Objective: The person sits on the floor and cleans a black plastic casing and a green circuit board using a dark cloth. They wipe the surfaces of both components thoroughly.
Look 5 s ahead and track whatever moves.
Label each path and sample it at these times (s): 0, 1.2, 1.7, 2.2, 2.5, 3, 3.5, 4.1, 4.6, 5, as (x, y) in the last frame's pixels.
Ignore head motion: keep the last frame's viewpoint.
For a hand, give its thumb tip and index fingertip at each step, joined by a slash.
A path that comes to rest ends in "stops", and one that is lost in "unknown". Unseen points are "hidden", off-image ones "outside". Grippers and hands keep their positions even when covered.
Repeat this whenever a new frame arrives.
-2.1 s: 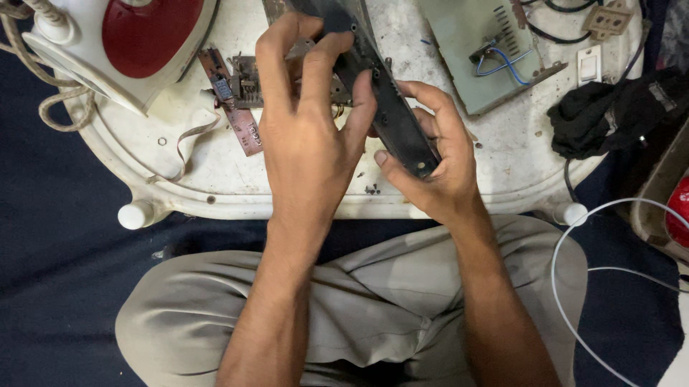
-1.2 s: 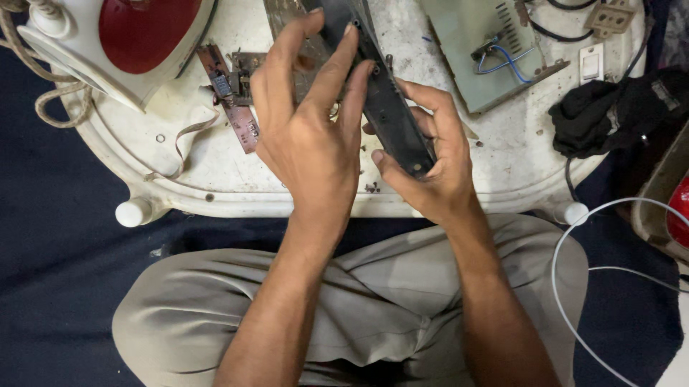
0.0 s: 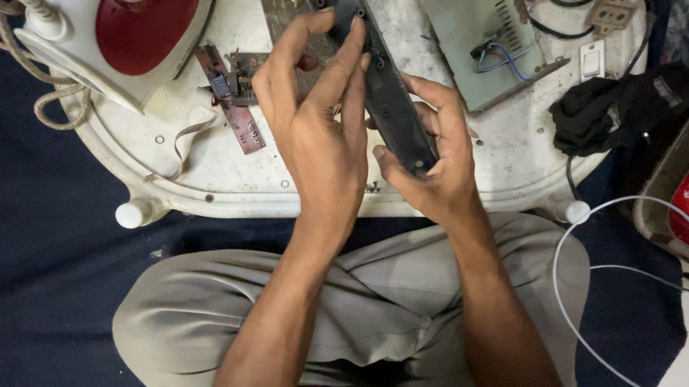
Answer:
long black plastic casing panel: (377, 75) (367, 65) (366, 74) (370, 77) (369, 78) (376, 83) (376, 85) (418, 82) (412, 80) (408, 80)
left hand: (366, 70)/(361, 30) (370, 70)/(352, 54) (365, 77)/(348, 52) (368, 67)/(359, 47) (369, 65)/(352, 53) (372, 70)/(355, 50) (370, 66)/(350, 51) (418, 77)/(394, 37) (407, 72)/(397, 50) (389, 67)/(381, 44)
right hand: (377, 152)/(408, 79) (380, 158)/(404, 85) (388, 158)/(407, 90) (391, 158)/(406, 89) (389, 160)/(404, 92) (393, 164)/(403, 94) (394, 167)/(401, 97) (426, 175)/(452, 93) (425, 178)/(445, 92) (423, 178)/(442, 92)

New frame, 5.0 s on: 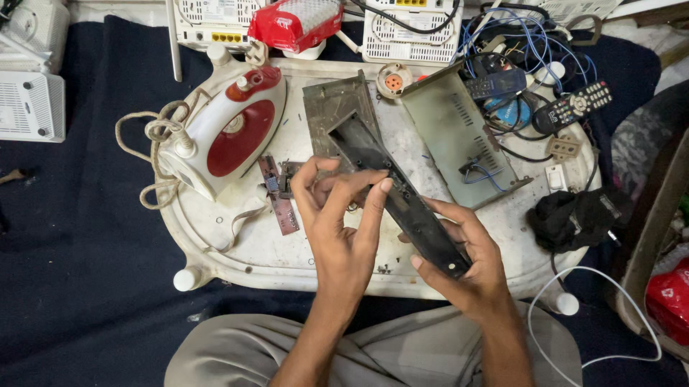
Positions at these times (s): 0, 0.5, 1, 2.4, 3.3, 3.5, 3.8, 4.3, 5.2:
long black plastic casing panel: (399, 195) (394, 193) (394, 196) (399, 187) (404, 180) (416, 174) (420, 175) (414, 176) (412, 173)
dark gray metal chassis tray: (336, 113) (336, 113) (336, 113) (336, 113) (336, 113) (336, 113) (336, 113) (336, 113) (348, 139)
left hand: (385, 188)/(380, 177) (383, 185)/(378, 177) (384, 185)/(377, 176) (367, 180)/(372, 169) (378, 192)/(378, 171) (392, 202)/(396, 181) (403, 211)/(409, 191) (408, 218)/(413, 197) (343, 184)/(359, 198)
right hand: (415, 261)/(425, 201) (413, 260)/(426, 202) (414, 259)/(420, 202) (409, 250)/(420, 201) (407, 229)/(424, 193) (413, 217)/(433, 186) (415, 216)/(435, 184) (412, 217)/(436, 194) (402, 202)/(411, 183)

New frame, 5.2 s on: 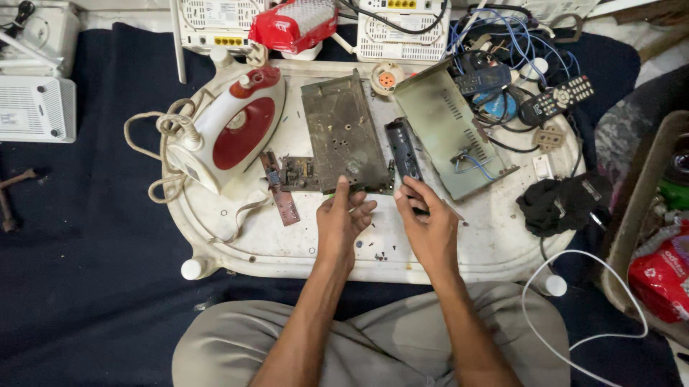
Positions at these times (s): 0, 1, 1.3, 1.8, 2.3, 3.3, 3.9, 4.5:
long black plastic casing panel: (407, 167) (399, 179) stops
dark gray metal chassis tray: (344, 131) (391, 96) (400, 93) (400, 99) (397, 114) (417, 132) (430, 132) (433, 133)
left hand: (342, 180)/(358, 195) (368, 190)/(372, 183) (373, 190)/(375, 184) (376, 190)/(374, 183) (377, 192)/(378, 187) (403, 195)/(405, 202) (410, 202)/(412, 186) (401, 204)/(403, 188)
right hand: (398, 195)/(406, 177) (425, 190)/(418, 170) (430, 192)/(427, 169) (435, 191)/(430, 171) (436, 190)/(430, 180) (441, 193)/(428, 193) (445, 196)/(445, 193) (438, 200)/(440, 197)

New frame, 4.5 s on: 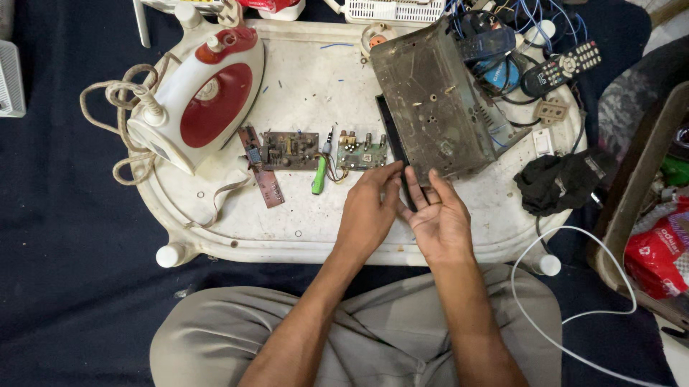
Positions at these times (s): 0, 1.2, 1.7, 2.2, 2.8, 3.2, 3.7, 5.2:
green circuit board: (361, 152) (361, 152) (361, 152) (361, 152) (361, 152) (361, 152) (357, 171) (397, 155)
brown circuit board: (291, 151) (294, 146) (303, 147) (307, 151) (303, 160) (306, 163) (301, 163) (312, 164)
narrow pink circuit board with ribbon cable: (262, 168) (262, 168) (262, 168) (262, 168) (262, 168) (262, 168) (262, 168) (259, 154)
green-handled screwdriver: (321, 169) (321, 169) (321, 169) (321, 169) (328, 179) (331, 184) (331, 221) (331, 221)
left hand: (395, 180)/(397, 163) (325, 180)/(330, 170) (335, 184)/(327, 172) (325, 176)/(324, 174) (331, 190)/(320, 179) (328, 209)/(325, 206) (310, 191)/(301, 179) (283, 185)/(282, 180)
right hand: (434, 176)/(435, 173) (410, 185)/(425, 178) (390, 181)/(396, 166) (387, 191)/(391, 169) (380, 192)/(397, 161) (378, 190)/(394, 169) (374, 194)/(383, 172) (397, 175)/(406, 169)

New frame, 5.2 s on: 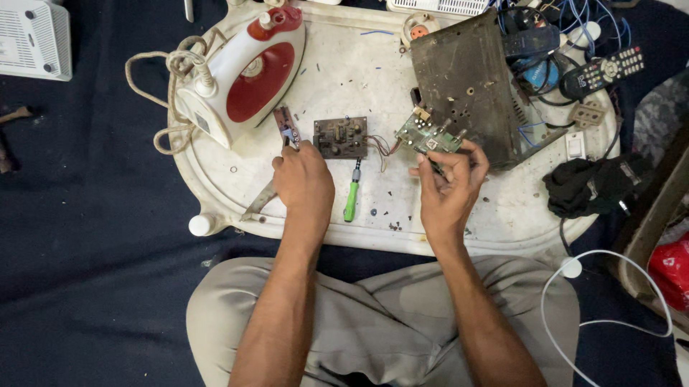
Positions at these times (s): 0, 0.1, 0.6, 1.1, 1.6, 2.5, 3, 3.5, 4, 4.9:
green circuit board: (431, 134) (433, 132) (442, 128) (441, 121) (445, 121) (429, 125) (432, 145) (440, 150) (439, 143) (422, 131)
narrow pink circuit board with ribbon cable: (287, 129) (286, 126) (282, 108) (287, 110) (299, 144) (308, 142) stops
black cloth: (594, 186) (594, 186) (594, 186) (594, 186) (594, 186) (594, 186) (594, 186) (594, 186) (565, 169) (455, 136)
left hand: (308, 161)/(307, 157) (306, 161)/(307, 156) (333, 123)/(323, 112) (341, 116)/(335, 99) (264, 124)/(257, 125) (389, 136)/(388, 130) (389, 153)/(393, 149) (386, 155)/(390, 151) (387, 153)/(390, 149) (387, 144)/(384, 142)
right hand: (422, 159)/(431, 154) (423, 158)/(432, 153) (431, 156)/(449, 153) (430, 154)/(482, 120) (431, 156)/(486, 117) (420, 161)/(466, 111) (423, 168)/(462, 118) (524, 173)/(551, 161) (558, 177)/(584, 170) (464, 171)/(475, 137)

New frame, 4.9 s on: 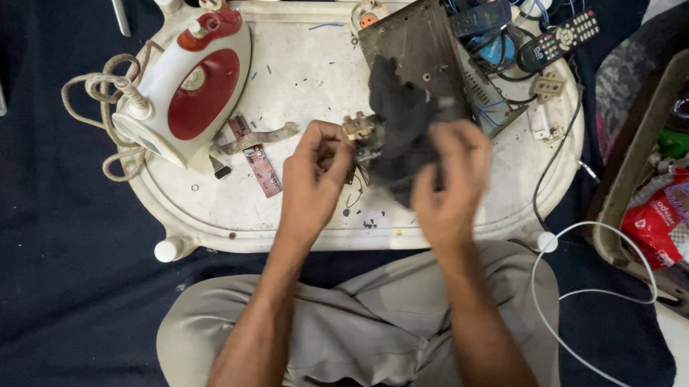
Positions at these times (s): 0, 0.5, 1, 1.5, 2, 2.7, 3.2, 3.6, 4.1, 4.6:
green circuit board: (363, 133) (365, 132) (415, 183) (359, 133) (377, 133) (367, 129) (356, 118) (359, 120) (348, 114) (357, 122)
black cloth: (407, 131) (434, 128) (492, 129) (400, 141) (420, 134) (413, 129) (454, 121) (404, 121) (436, 161) (418, 158)
left hand: (346, 144)/(343, 141) (337, 143)/(333, 140) (375, 178)/(379, 166) (344, 147)/(339, 144) (355, 146)/(348, 138) (347, 142)/(342, 137) (329, 136)/(326, 134) (339, 140)/(334, 139) (318, 131)/(317, 130) (335, 136)/(330, 136)
right hand: (429, 163)/(435, 125) (456, 152)/(475, 125) (524, 137)/(504, 120) (401, 168)/(413, 134) (409, 163)/(411, 131) (418, 171)/(405, 141) (454, 167)/(463, 123) (400, 178)/(391, 131) (426, 155)/(453, 133) (414, 172)/(458, 120)

